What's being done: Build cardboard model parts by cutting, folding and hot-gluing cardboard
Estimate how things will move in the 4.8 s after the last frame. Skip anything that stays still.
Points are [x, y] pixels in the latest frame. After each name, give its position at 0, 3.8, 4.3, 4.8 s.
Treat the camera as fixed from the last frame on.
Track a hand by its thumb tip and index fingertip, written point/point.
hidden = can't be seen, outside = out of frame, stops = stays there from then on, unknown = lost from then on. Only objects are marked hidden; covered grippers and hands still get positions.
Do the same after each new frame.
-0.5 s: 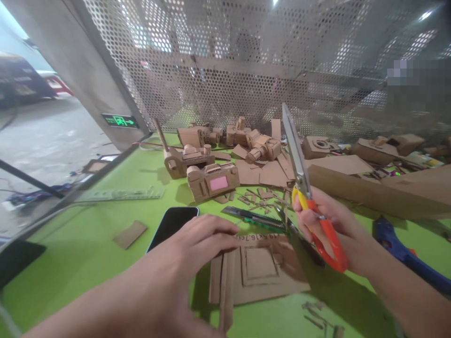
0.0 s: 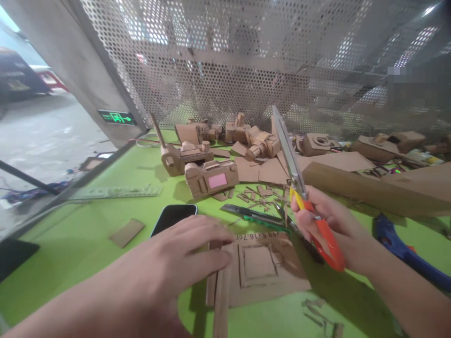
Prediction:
red and yellow handled scissors: [299, 191] [308, 232] [294, 230] [291, 232]
narrow cardboard strip: [223, 289] hidden [212, 211] [217, 218]
right hand: [293, 208]/[294, 216] [303, 257]/[296, 232] [296, 253]/[295, 237] [294, 255]/[286, 231]

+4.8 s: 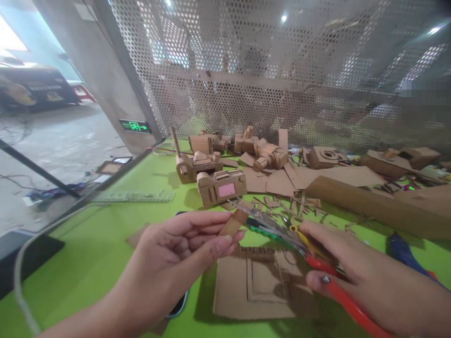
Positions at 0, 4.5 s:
narrow cardboard strip: [231, 227] [224, 221]
left hand: [243, 238]/[235, 221] [226, 220]/[218, 223]
right hand: [303, 270]/[294, 245] [292, 285]/[301, 269]

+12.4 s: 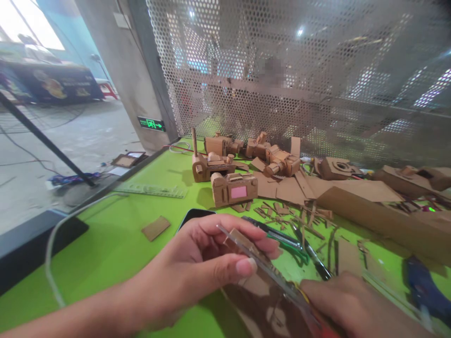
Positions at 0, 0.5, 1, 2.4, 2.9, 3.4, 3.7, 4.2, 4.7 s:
red and yellow handled scissors: hidden hidden [304, 234] [295, 224] stops
narrow cardboard strip: [241, 244] [237, 241] [232, 214] [248, 256] [262, 245] [260, 252] [259, 258] [261, 253] [268, 295]
left hand: [263, 262]/[265, 239] [264, 249]/[262, 240] [246, 217]/[246, 205] [273, 269]/[264, 250] [262, 254]/[263, 244] [267, 263]/[261, 239] [264, 265]/[256, 255] [266, 249]/[258, 246] [279, 279]/[268, 281]

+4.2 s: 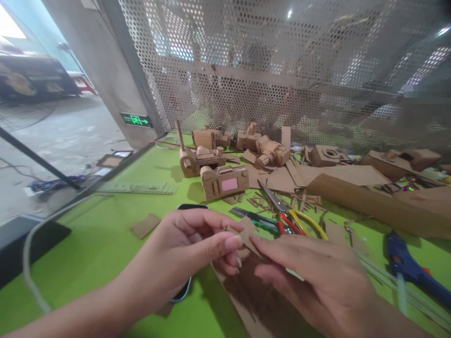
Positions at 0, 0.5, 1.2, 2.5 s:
narrow cardboard strip: [247, 241] [253, 280] [254, 292] [233, 242]
blue hot glue gun: [410, 269] [410, 269] [410, 269] [421, 271]
left hand: [250, 237]/[243, 234] [262, 264]/[253, 267] [269, 289]/[261, 290] [243, 231]/[241, 213]
right hand: [260, 269]/[247, 262] outside/[244, 268] outside/[228, 266] [399, 251]/[386, 245]

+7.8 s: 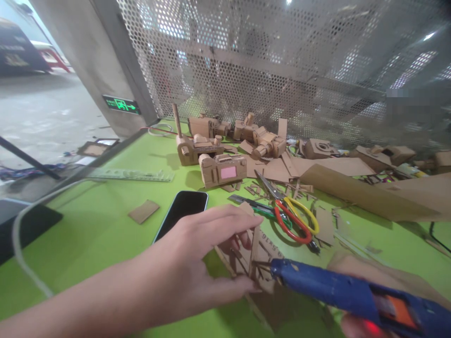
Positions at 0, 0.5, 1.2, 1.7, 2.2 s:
narrow cardboard strip: [254, 250] [251, 242] [248, 229] [242, 219] [244, 226]
short cardboard strip: hidden hidden [257, 261] [259, 246] [250, 229]
left hand: [254, 279]/[263, 224] [252, 268]/[259, 216] [249, 249]/[255, 208] [248, 243]/[247, 197] [246, 248]/[247, 198]

